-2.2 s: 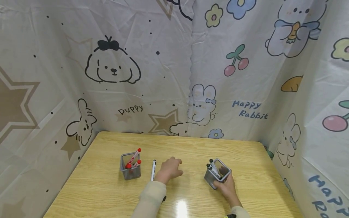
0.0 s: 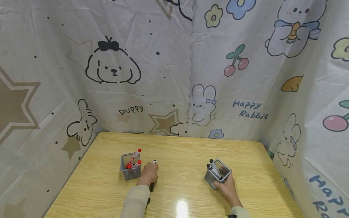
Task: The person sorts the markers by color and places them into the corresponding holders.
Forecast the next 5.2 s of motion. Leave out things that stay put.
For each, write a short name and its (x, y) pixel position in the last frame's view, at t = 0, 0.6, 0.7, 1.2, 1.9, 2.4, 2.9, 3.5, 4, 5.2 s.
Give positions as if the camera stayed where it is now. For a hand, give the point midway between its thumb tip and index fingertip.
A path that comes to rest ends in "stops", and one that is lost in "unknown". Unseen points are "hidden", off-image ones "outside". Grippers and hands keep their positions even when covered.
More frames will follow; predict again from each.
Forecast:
white marker with black cap: (153, 176) (153, 175) (153, 174) (161, 172) (170, 168) (177, 167) (182, 164) (187, 162) (191, 159) (200, 157)
left hand: (154, 171) (153, 169) (154, 168) (162, 165) (168, 157) (173, 155) (179, 155) (182, 155) (185, 154) (192, 153)

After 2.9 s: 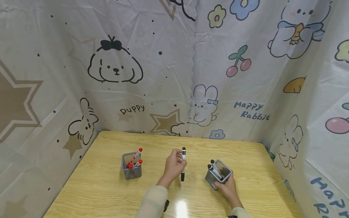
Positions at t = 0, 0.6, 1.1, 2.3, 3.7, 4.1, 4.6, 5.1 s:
white marker with black cap: (183, 164) (188, 162) (192, 159) (202, 157) (211, 163) (213, 165) (215, 166) (217, 166)
left hand: (180, 155) (183, 155) (186, 154) (193, 153) (202, 156) (205, 155) (208, 157) (209, 157)

